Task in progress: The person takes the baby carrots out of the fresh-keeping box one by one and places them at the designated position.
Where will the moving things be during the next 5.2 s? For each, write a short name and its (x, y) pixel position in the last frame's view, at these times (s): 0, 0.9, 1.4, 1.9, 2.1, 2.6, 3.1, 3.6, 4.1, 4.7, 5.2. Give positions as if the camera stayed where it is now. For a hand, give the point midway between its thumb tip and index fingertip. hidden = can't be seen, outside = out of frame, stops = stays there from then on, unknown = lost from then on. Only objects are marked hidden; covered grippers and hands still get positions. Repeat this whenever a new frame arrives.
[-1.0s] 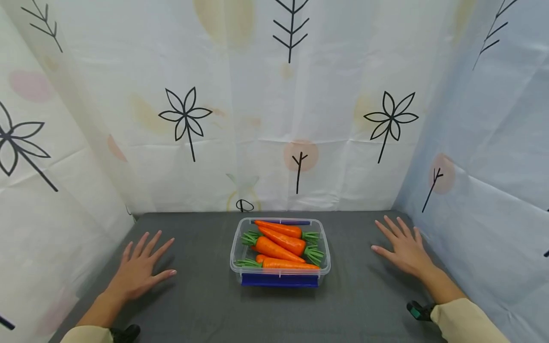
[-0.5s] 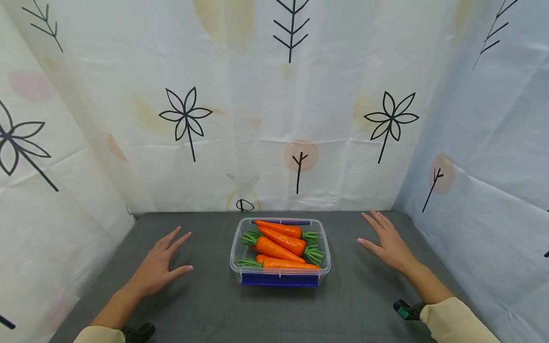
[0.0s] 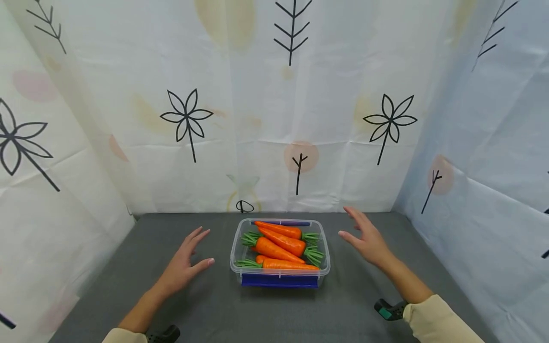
orange carrot with green top: (287, 243) (287, 243) (287, 243) (286, 244) (285, 242) (289, 226) (307, 207) (331, 204) (343, 218) (335, 227) (335, 227)
left hand: (208, 246) (233, 247) stops
right hand: (342, 221) (300, 227) (289, 238) (287, 248) (288, 247) (293, 231) (311, 212) (335, 209) (345, 223) (338, 234) (337, 233)

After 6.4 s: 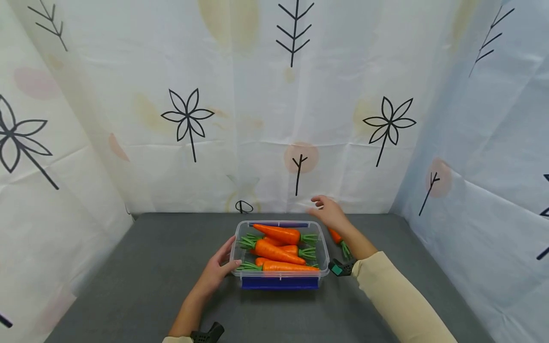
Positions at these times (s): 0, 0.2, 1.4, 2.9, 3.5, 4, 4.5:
orange carrot with green top: (283, 234) (283, 234) (281, 236) (301, 213) (334, 209) (345, 216) (352, 228)
right hand: (308, 206) (296, 208) (282, 238) (303, 217) (335, 213) (348, 222) (357, 234)

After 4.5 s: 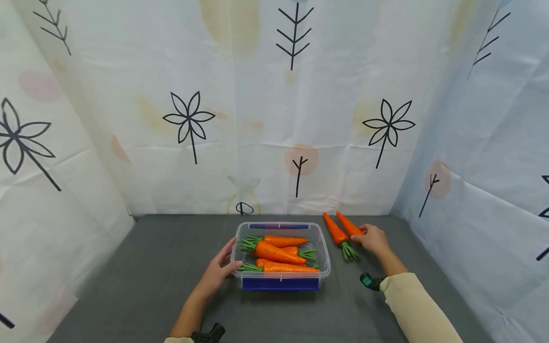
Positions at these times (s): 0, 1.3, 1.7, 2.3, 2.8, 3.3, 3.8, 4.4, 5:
orange carrot with green top: (274, 252) (274, 252) (274, 252) (274, 252) (274, 252) (273, 253) (273, 253) (273, 247) (280, 239)
right hand: (357, 235) (348, 225) (331, 215) (298, 223) (273, 242) (268, 249) (267, 250) (268, 246) (277, 237)

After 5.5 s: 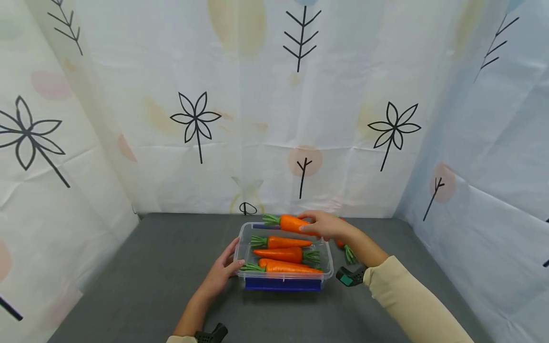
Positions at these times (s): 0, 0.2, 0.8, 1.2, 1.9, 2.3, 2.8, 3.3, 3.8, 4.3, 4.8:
orange carrot with green top: (297, 225) (306, 222) (333, 219) (350, 221) (366, 226) (368, 232) (371, 236) (370, 238) (373, 241) stops
right hand: (296, 225) (306, 222) (335, 219) (351, 222) (370, 231) (373, 238) (376, 242) (378, 241) (379, 228) (357, 219) (335, 222)

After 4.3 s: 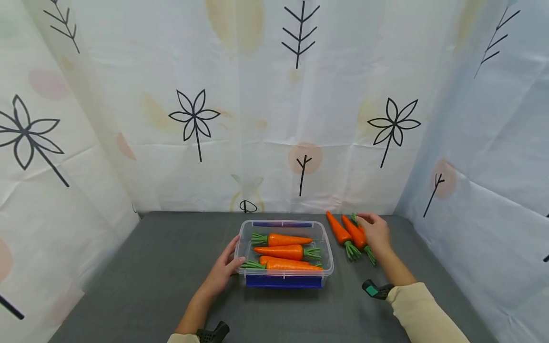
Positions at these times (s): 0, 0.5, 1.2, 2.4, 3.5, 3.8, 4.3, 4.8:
orange carrot with green top: (285, 265) (285, 265) (285, 265) (283, 266) (301, 236) (314, 230) (337, 221) (359, 218)
right hand: (357, 216) (334, 219) (303, 234) (280, 261) (303, 236) (315, 229) (340, 220) (362, 219)

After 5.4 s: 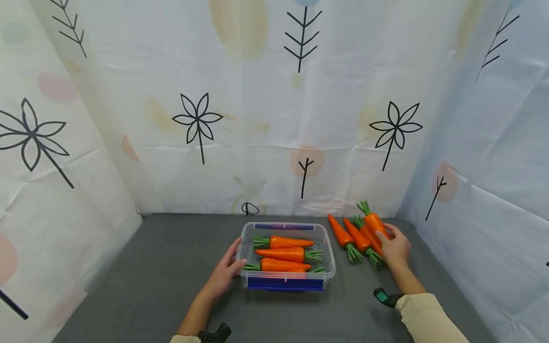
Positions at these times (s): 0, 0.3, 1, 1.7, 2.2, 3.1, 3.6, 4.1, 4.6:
orange carrot with green top: (377, 228) (384, 233) (387, 241) stops
right hand: (382, 229) (389, 235) (393, 245) (394, 237) (373, 227) (338, 235) (326, 244) stops

